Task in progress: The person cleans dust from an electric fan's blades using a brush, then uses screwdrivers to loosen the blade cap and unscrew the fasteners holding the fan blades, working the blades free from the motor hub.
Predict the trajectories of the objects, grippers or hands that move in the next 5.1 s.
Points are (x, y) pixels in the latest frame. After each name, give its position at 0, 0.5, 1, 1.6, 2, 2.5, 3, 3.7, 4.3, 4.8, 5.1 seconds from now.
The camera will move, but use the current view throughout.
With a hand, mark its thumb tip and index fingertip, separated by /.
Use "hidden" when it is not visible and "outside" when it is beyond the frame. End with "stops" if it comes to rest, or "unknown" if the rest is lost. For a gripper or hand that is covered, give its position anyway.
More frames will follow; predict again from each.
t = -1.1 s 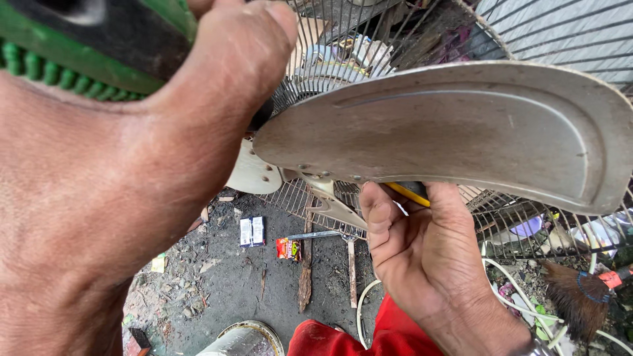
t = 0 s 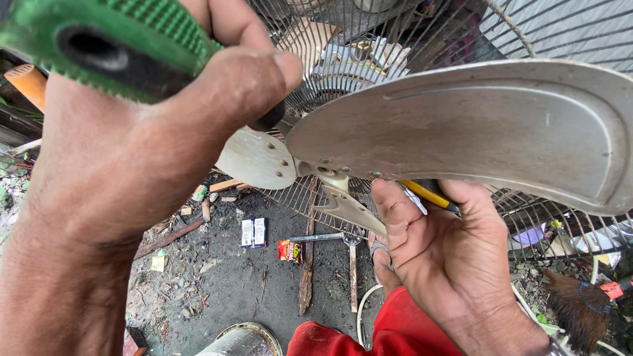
green-handled screwdriver: (148, 59) (233, 15) (290, 44) (338, 45) (256, 79) (216, 91) (221, 75) (211, 68) (234, 87) (245, 79) (249, 91)
yellow and black pliers: (420, 191) (424, 195) (422, 192) (416, 194) (413, 193) (417, 188) (410, 199) (409, 195) (405, 202) stops
metal three-blade fan propeller: (391, 143) (391, 144) (390, 142) (386, 141) (384, 142) (384, 137) (368, 145) (371, 141) (382, 171) stops
left hand: (283, 69)/(260, 77) (311, 61)/(288, 67) (228, 75)/(229, 79) (249, 49)/(252, 50) (195, 84)/(210, 81) (166, 36)/(181, 42) (153, 67)/(176, 57) (126, 3)/(167, 32) (160, 11)/(193, 38) (211, 1)/(224, 33) (205, 57)/(222, 73)
right hand: (450, 178)/(408, 175) (443, 178)/(407, 177) (442, 173)/(406, 173) (434, 178)/(394, 179) (432, 180)/(392, 180) (443, 178)/(399, 180) (435, 189)/(391, 201) (433, 177)/(395, 191) (409, 176)/(379, 180) (410, 172)/(372, 173) (398, 185)/(363, 176)

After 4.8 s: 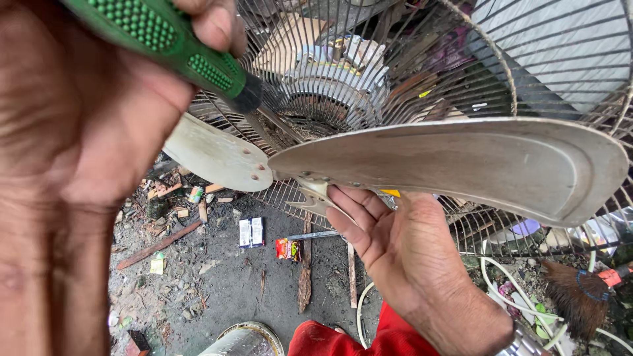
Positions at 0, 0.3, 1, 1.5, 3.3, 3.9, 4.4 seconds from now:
green-handled screwdriver: (218, 77) (217, 89) (238, 127) (225, 69) (273, 89) (207, 45) outside
yellow and black pliers: (392, 193) (390, 193) (388, 193) hidden hidden (395, 169) (411, 151)
metal three-blade fan propeller: (371, 163) (370, 165) (371, 170) (380, 162) (386, 167) (383, 141) (375, 115)
left hand: outside/(194, 30) (163, 55)/(189, 71) (155, 65)/(170, 63) (160, 65)/(169, 70) outside unknown
right hand: (396, 166)/(359, 168) (386, 180)/(351, 172) (394, 169)/(363, 181) (391, 165)/(362, 174) (384, 158)/(365, 162) (397, 144)/(371, 149) (439, 128)/(417, 138)

